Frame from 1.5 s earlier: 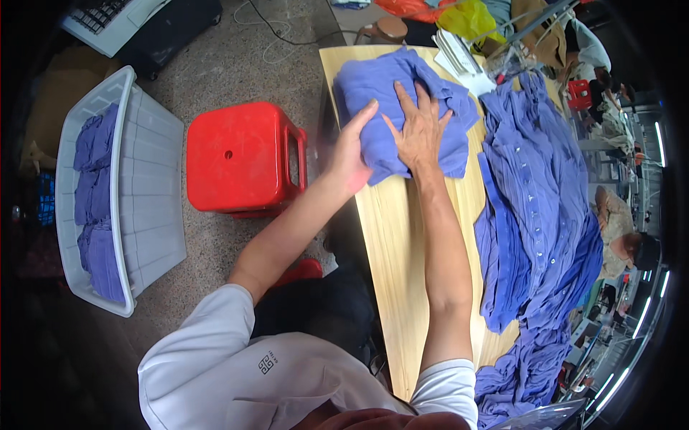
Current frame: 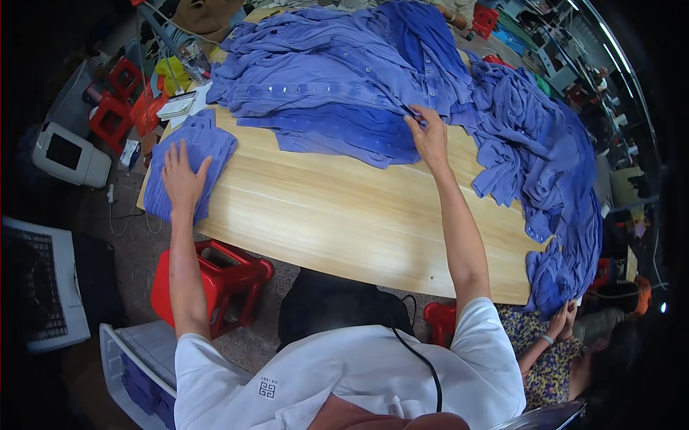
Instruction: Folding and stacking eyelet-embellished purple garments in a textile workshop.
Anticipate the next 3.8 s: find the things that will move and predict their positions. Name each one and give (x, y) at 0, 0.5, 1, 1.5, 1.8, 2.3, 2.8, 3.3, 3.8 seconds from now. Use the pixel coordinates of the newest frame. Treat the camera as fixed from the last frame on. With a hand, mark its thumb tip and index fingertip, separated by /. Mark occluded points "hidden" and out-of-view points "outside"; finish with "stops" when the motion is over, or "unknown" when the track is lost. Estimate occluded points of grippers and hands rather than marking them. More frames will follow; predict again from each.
purple eyelet cardigan: (318, 99) (305, 95) (333, 108) (351, 145) (358, 179) (351, 220) (349, 196) (376, 227) (346, 191)
left hand: (209, 161)/(186, 143) (240, 150)/(218, 126) (290, 112)/(291, 90) (268, 166)/(277, 157) (288, 239)/(299, 232) (307, 310)/(302, 289) (333, 152)/(331, 144) (304, 256)/(303, 235) (298, 108)/(301, 116)
right hand: (405, 119)/(410, 108) (349, 98)/(358, 90) (354, 124)/(359, 111) (428, 226)/(428, 216) (421, 253)/(422, 245) (405, 299)/(405, 293) (389, 180)/(405, 175) (467, 273)/(469, 273) (369, 206)/(376, 190)

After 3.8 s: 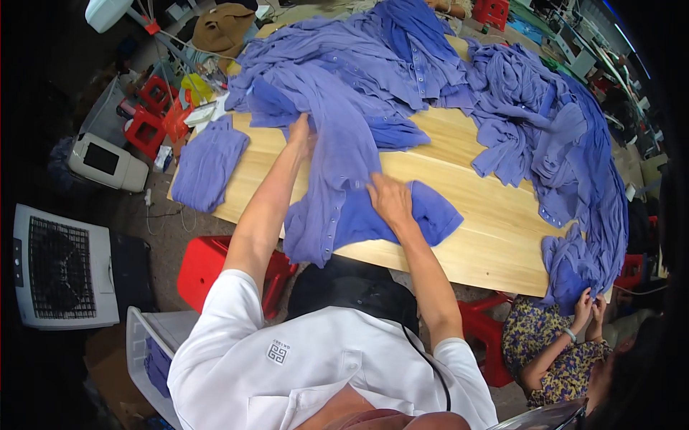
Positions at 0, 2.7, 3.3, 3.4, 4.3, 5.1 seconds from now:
purple eyelet cardigan: (350, 183) (376, 184) (371, 204) (366, 202) (386, 199) (381, 189)
left hand: (301, 111)/(306, 119) (315, 112)/(316, 92) (312, 209)/(307, 191) (304, 193)/(299, 173) (343, 207)/(338, 197) (325, 189)/(323, 175)
right hand: (365, 192)/(370, 176) (494, 134)/(495, 124) (409, 242)/(412, 233) (418, 242)/(420, 236) (464, 247)/(471, 238) (374, 264)/(365, 253)

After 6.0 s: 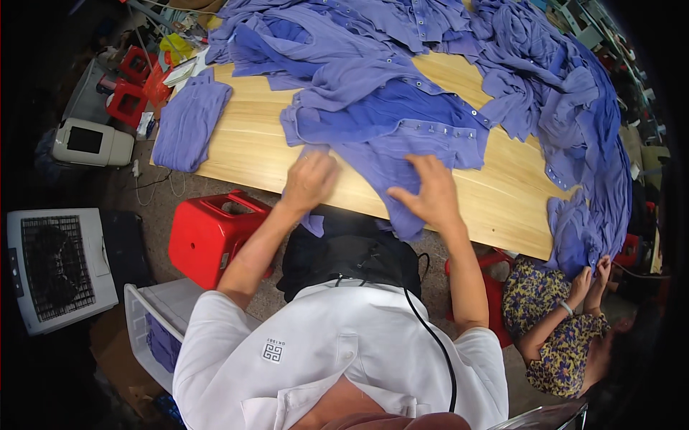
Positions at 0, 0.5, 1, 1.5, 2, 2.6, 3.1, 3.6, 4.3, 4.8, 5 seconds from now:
purple eyelet cardigan: (388, 124) (385, 125) (408, 145) (423, 155) (390, 154) (377, 159) (384, 158) (385, 158) (388, 165) (389, 157) (386, 158)
left hand: (333, 172)/(331, 166) (311, 184)/(316, 158) (267, 109)/(280, 101) (404, 85)/(407, 57) (286, 117)/(283, 112) (324, 147)/(311, 121) (315, 113)/(319, 100) (357, 124)/(352, 101) (427, 133)/(424, 118) (333, 110)/(342, 102) (321, 112)/(325, 111)
right hand: (395, 188)/(408, 160) (354, 159)/(356, 137) (407, 207)/(400, 196) (380, 204)/(381, 189) (450, 186)/(476, 169) (473, 159)/(477, 147) (483, 153)/(484, 143) (477, 152)/(483, 137) (496, 134)/(494, 127) (496, 143)/(490, 133) (492, 147)/(485, 138)

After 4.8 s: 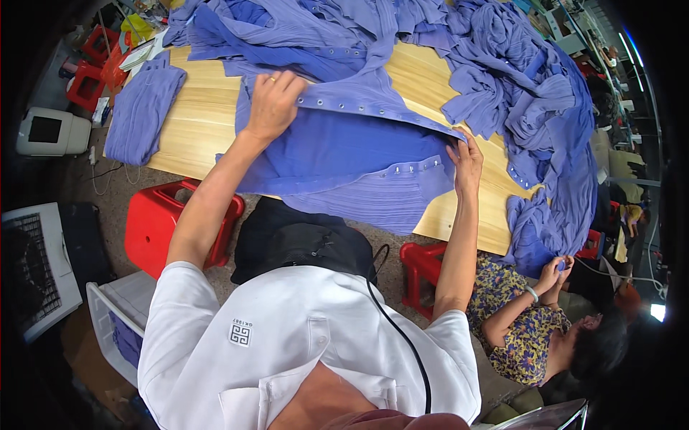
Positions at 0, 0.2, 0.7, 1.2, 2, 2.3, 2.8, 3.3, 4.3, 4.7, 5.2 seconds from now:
purple eyelet cardigan: (347, 148) (343, 149) (343, 154) (346, 155) (358, 149) (354, 149) (343, 150) (354, 150) (366, 154) (360, 150) (356, 150)
left hand: (291, 97)/(301, 89) (278, 100)/(282, 99) (255, 129)/(269, 114) (263, 124)/(257, 109) (316, 192)/(309, 171) (288, 189)/(297, 174) (252, 188)/(247, 178) (249, 132)/(246, 129) (254, 134)/(261, 124) (313, 133)/(306, 127) (310, 137)/(301, 132)
right hand: (460, 139)/(454, 129) (455, 142)/(449, 133) (456, 156)/(456, 141) (449, 144)/(462, 133) (443, 174)/(458, 161) (450, 173)/(457, 172) (458, 181)/(462, 168) (476, 179)/(472, 177) (461, 173)/(467, 165) (456, 160)/(458, 159) (420, 184)/(431, 182)

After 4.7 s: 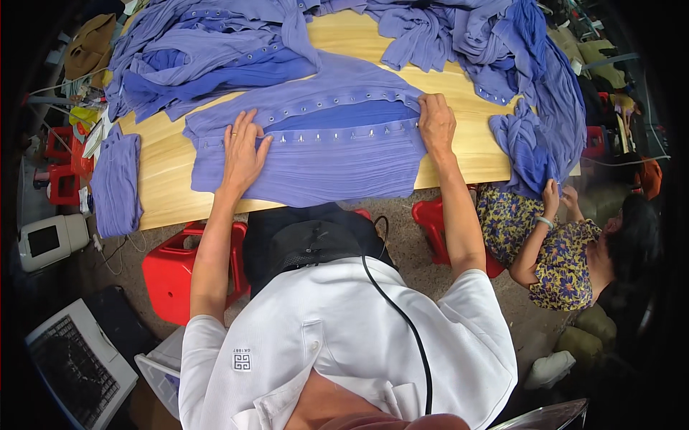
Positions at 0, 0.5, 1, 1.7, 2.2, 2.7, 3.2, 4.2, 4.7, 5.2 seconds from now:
purple eyelet cardigan: (318, 134) (312, 135) (315, 129) (305, 126) (311, 126) (294, 125) (290, 122) (289, 141) (282, 140) (285, 133)
left hand: (268, 138)/(259, 136) (266, 143)/(255, 142) (306, 143)/(316, 130) (359, 137)/(364, 103) (363, 139)/(367, 107) (326, 194)/(323, 170) (255, 175)/(244, 161) (210, 132)/(203, 133) (206, 124)/(203, 121) (230, 168)/(216, 147)
right hand: (418, 104)/(419, 102) (390, 141)/(400, 134) (386, 106)/(394, 105) (333, 210)/(342, 195) (408, 204)/(402, 210) (360, 162)/(338, 140) (385, 126)/(396, 130) (254, 170)/(241, 153) (244, 167)/(239, 162) (248, 138)/(239, 134)

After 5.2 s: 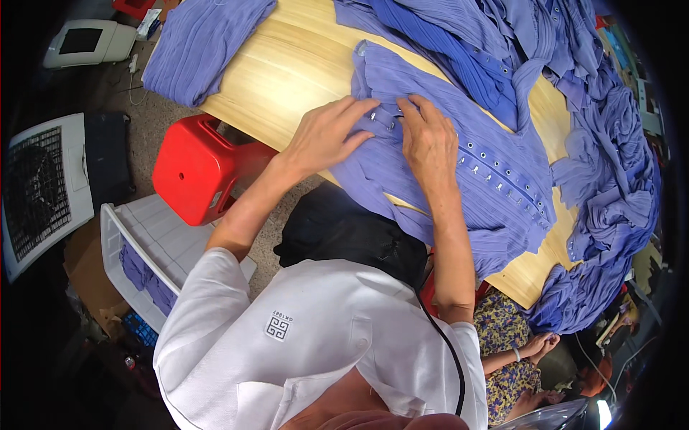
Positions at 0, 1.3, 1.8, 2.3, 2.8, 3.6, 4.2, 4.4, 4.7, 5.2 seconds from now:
left hand: (369, 132)/(377, 102) (358, 101)/(360, 95) (356, 100)/(360, 93) (351, 103)/(359, 98) (364, 108)/(364, 103) (363, 104)/(370, 100) (389, 107)/(391, 101) (391, 98)/(381, 97) (400, 115)/(393, 106) (363, 98)/(359, 95)
right hand: (410, 119)/(404, 107) (366, 125)/(365, 120) (367, 110)/(370, 108) (368, 111)/(370, 107) (380, 122)/(380, 113) (381, 116)/(378, 107) (405, 106)/(407, 109) (401, 94)/(404, 89) (415, 109)/(416, 106) (369, 117)/(372, 108)

